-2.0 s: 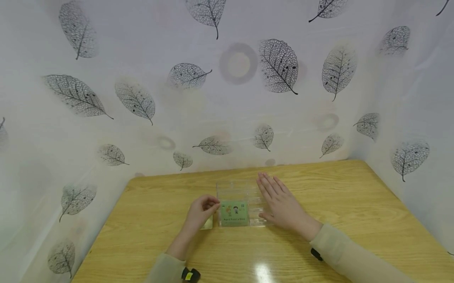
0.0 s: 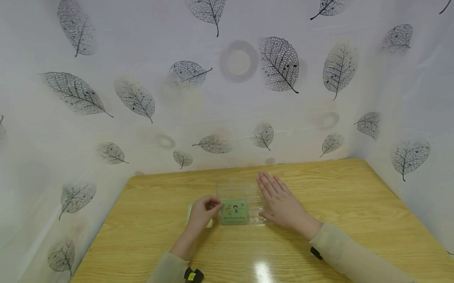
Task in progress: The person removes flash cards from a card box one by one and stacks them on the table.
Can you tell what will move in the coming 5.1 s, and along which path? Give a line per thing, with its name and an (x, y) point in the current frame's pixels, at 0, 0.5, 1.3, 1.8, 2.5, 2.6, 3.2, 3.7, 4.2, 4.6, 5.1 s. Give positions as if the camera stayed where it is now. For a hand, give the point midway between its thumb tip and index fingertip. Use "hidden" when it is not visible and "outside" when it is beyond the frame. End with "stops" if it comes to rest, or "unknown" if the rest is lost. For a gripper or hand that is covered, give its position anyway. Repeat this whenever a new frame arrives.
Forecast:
green April Fool's Day flash card: (235, 210) (235, 210) (233, 210) (232, 210) (232, 209) (231, 208) (230, 205) (229, 204) (228, 203) (226, 203) (224, 204)
left hand: (221, 206) (220, 205) (219, 204) (219, 203) (217, 201) (217, 201) (216, 199) (216, 198) (215, 198) (213, 198) (211, 198)

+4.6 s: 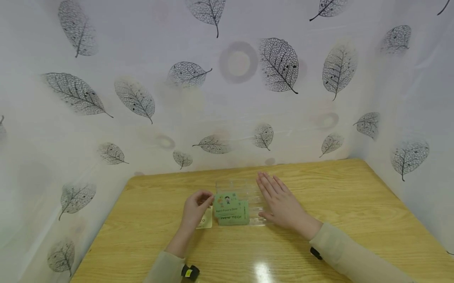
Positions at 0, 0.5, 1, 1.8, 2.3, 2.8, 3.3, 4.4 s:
green April Fool's Day flash card: (226, 204) (224, 205) (222, 204) (216, 205) (212, 205) (210, 206) (205, 206) (199, 209)
left hand: (213, 198) (211, 198) (209, 198) (204, 197) (200, 198) (198, 198) (193, 198) (187, 202)

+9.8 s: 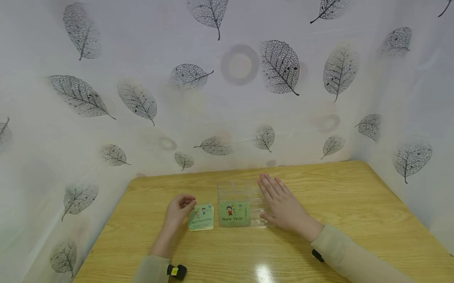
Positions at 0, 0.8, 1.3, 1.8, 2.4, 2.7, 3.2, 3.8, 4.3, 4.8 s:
left hand: (194, 202) (200, 202) (204, 203) (208, 205) (212, 206) (214, 207) (217, 207) stops

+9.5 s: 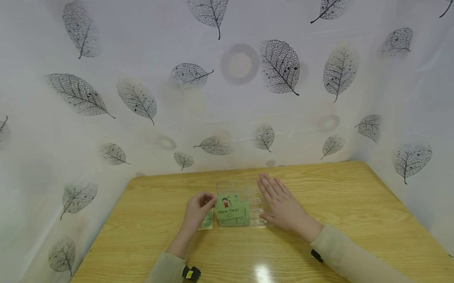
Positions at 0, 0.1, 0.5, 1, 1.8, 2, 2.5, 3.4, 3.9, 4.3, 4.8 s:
green New Year flash card: (228, 207) (228, 207) (227, 207) (225, 206) (220, 206) (218, 207) (216, 206) (208, 207) (205, 208) (203, 208) (200, 210)
left hand: (215, 200) (215, 201) (213, 200) (211, 200) (207, 199) (206, 199) (203, 199) (195, 200) (192, 201) (190, 201) (187, 203)

